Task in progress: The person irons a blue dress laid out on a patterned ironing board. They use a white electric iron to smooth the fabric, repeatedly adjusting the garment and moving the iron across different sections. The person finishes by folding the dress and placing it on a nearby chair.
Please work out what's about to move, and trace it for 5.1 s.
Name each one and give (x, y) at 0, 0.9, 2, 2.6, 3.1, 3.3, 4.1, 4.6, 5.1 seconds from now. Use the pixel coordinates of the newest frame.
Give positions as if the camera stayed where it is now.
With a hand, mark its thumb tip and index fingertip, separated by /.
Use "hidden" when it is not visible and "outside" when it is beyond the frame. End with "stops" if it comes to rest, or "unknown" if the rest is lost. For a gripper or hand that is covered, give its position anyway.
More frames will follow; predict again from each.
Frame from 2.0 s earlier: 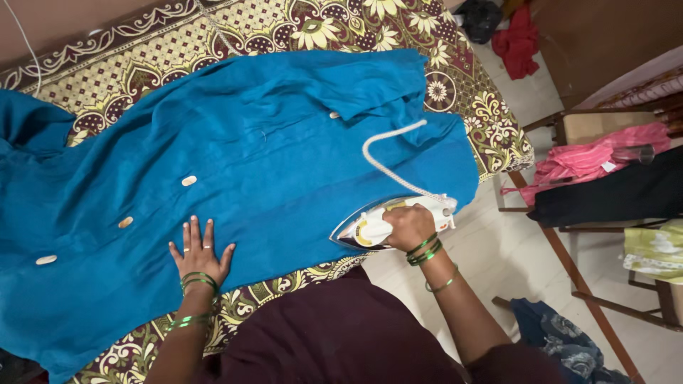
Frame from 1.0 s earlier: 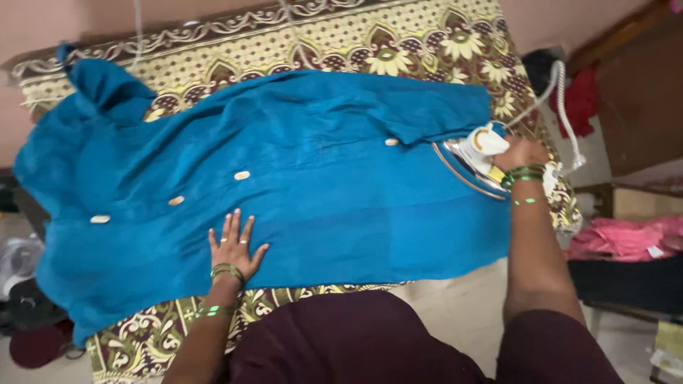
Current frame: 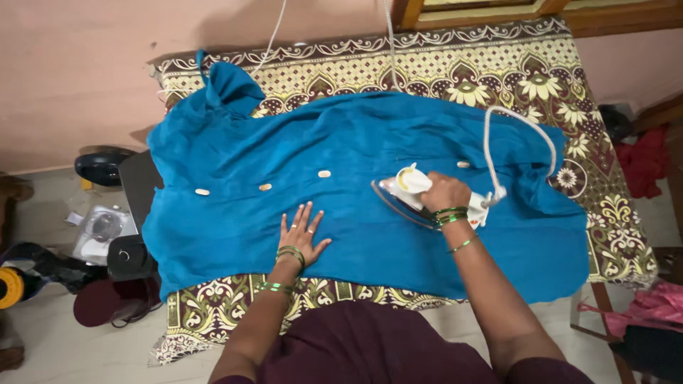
blue dress: (357, 192) (357, 192) (340, 180) (333, 171) (350, 187) (350, 188) (337, 175) (334, 170) (340, 170)
white electric iron: (427, 199) (397, 134) (357, 141) (340, 132) (322, 132) (317, 135) (263, 144) (255, 136) (247, 132)
left hand: (329, 241)/(320, 211) (307, 221)/(293, 197) (225, 100)/(197, 77) (191, 64)/(167, 44) (276, 88)/(275, 86) (263, 80)/(261, 78) (156, 126)/(149, 132) (157, 118)/(141, 117) (183, 105)/(163, 104)
right hand: (428, 187)/(431, 182) (393, 117)/(398, 112) (359, 132)/(356, 126) (340, 124)/(339, 120) (325, 129)/(320, 123) (318, 131)/(315, 124) (254, 138)/(256, 133) (241, 142)/(248, 125) (229, 139)/(245, 123)

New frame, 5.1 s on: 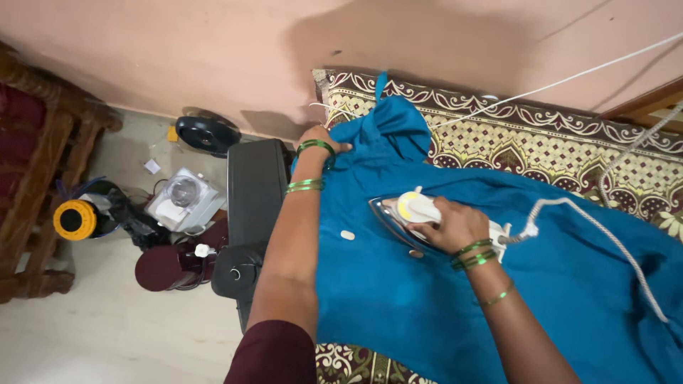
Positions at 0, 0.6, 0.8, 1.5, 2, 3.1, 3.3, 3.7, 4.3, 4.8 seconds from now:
blue dress: (496, 277) (493, 283) (490, 281) (468, 267) (480, 286) stops
white electric iron: (435, 224) (402, 183) (384, 172) (333, 171) (331, 182) (436, 225) (442, 220) (538, 251) (602, 289) (659, 302)
left hand: (347, 142)/(322, 131) (342, 117)/(323, 113) (329, 142)/(303, 133) (280, 133)/(272, 144) (258, 136)/(260, 146) (348, 209)/(329, 193) (362, 222)/(337, 197) (357, 224)/(334, 199) (355, 223)/(332, 197) (348, 223)/(325, 195)
right hand: (411, 225)/(433, 208) (377, 177)/(409, 172) (359, 169)/(391, 160) (307, 174)/(335, 158) (309, 187)/(337, 170) (391, 222)/(407, 205) (394, 214)/(411, 196) (473, 224)/(491, 206) (534, 258)/(554, 240) (558, 257)/(579, 243)

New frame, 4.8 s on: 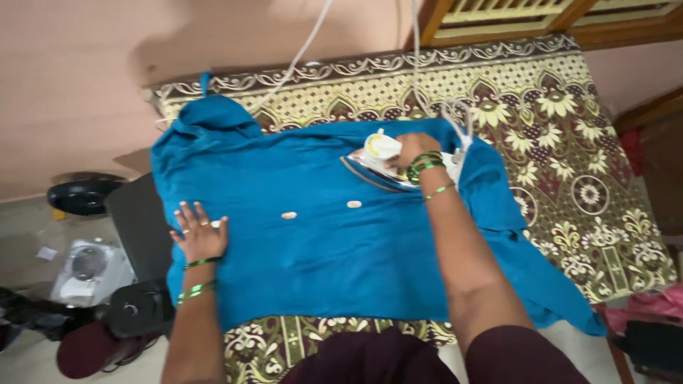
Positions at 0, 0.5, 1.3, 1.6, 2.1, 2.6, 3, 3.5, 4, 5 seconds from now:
blue dress: (347, 219) (347, 219) (347, 219) (347, 219) (347, 219) (368, 233) (371, 238) (395, 262) (394, 245) (398, 237)
white electric iron: (400, 162) (414, 164) (612, 116) (610, 132) (618, 100) stops
left hand: (224, 217)/(194, 203) (354, 212)/(330, 185) (398, 227)/(375, 200) (398, 228)/(373, 200) (399, 262)/(365, 230) (303, 329)/(291, 312) (292, 325)/(293, 317) (318, 358)/(312, 345) (418, 267)/(409, 232) (413, 265)/(403, 222)
right hand: (385, 167)/(398, 150) (413, 165)/(419, 154) (629, 119)/(646, 112) (618, 140)/(631, 136) (592, 199)/(603, 192) (558, 314)/(571, 273) (631, 300)/(646, 294) (639, 282)/(654, 273) (612, 191)/(611, 187) (543, 146)/(532, 141)

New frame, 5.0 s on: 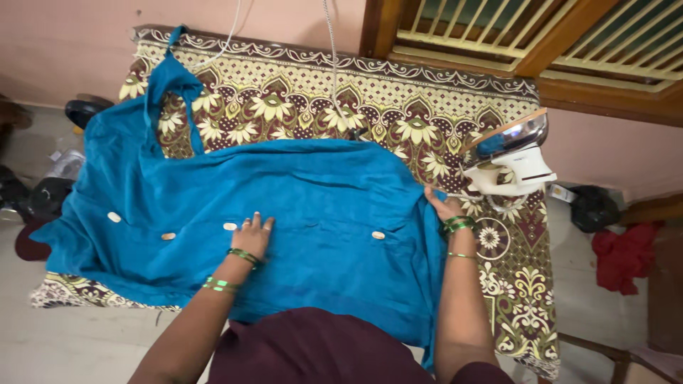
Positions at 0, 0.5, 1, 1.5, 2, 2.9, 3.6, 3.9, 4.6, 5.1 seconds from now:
blue dress: (251, 226) (253, 225) (251, 221) (231, 233) (237, 229) (242, 227) (241, 227) (263, 225) (259, 222) (258, 228)
left hand: (265, 259)/(271, 217) (367, 177)/(355, 151) (361, 178)/(356, 169) (320, 204)/(312, 196) (339, 243)/(338, 229) (352, 182)/(332, 182) (357, 169)/(350, 167) (409, 138)/(412, 122) (275, 241)/(267, 208) (271, 238)/(261, 208)
right hand: (429, 190)/(428, 183) (399, 225)/(424, 211) (411, 236)/(414, 223) (430, 232)/(432, 230) (446, 224)/(438, 212) (606, 166)/(604, 172) (405, 249)/(414, 232) (509, 239)/(512, 235) (436, 273)/(438, 260) (393, 273)/(403, 254)

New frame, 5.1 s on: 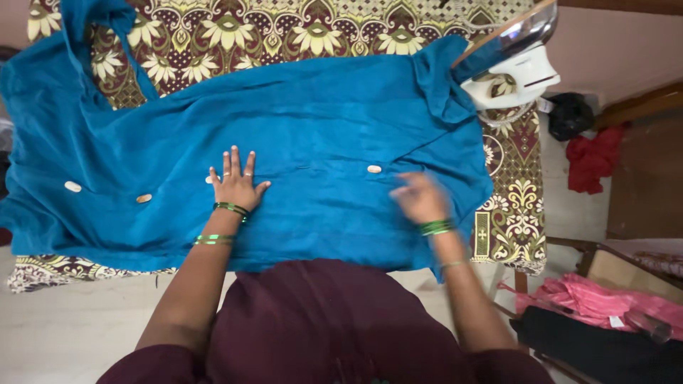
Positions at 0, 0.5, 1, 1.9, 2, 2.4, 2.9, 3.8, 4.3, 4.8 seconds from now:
blue dress: (245, 176) (245, 176) (260, 169) (264, 167) (266, 168) (262, 169) stops
right hand: (403, 197)/(410, 177) (529, 194)/(552, 184) (470, 168)/(481, 156) (481, 130)/(492, 108) (477, 137)/(487, 112) (459, 147)/(471, 125) (457, 143)/(458, 143) (437, 122)/(452, 125) (481, 125)/(487, 130) (474, 154)/(482, 149)

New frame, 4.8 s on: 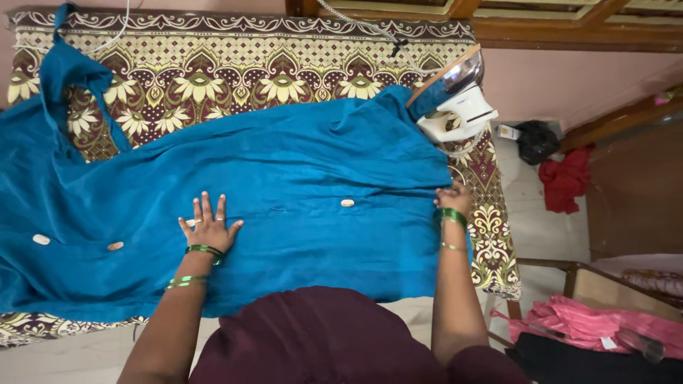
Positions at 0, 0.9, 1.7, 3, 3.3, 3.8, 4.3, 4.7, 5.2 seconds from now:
blue dress: (229, 213) (225, 213) (225, 213) (198, 205) (211, 202) (213, 207) (196, 200) stops
left hand: (242, 222)/(222, 195) (237, 222)/(217, 199) (110, 185)/(95, 172) (113, 135)/(117, 126) (165, 147)/(161, 134) (149, 127)/(146, 127) (146, 117)/(142, 111) (201, 149)/(178, 120) (224, 193)/(204, 166)
right hand: (439, 188)/(446, 182) (403, 202)/(411, 193) (278, 184)/(288, 155) (264, 170)/(282, 139) (281, 156)/(298, 143) (335, 124)/(337, 109) (340, 112)/(343, 103) (349, 116)/(357, 104) (452, 118)/(470, 111)

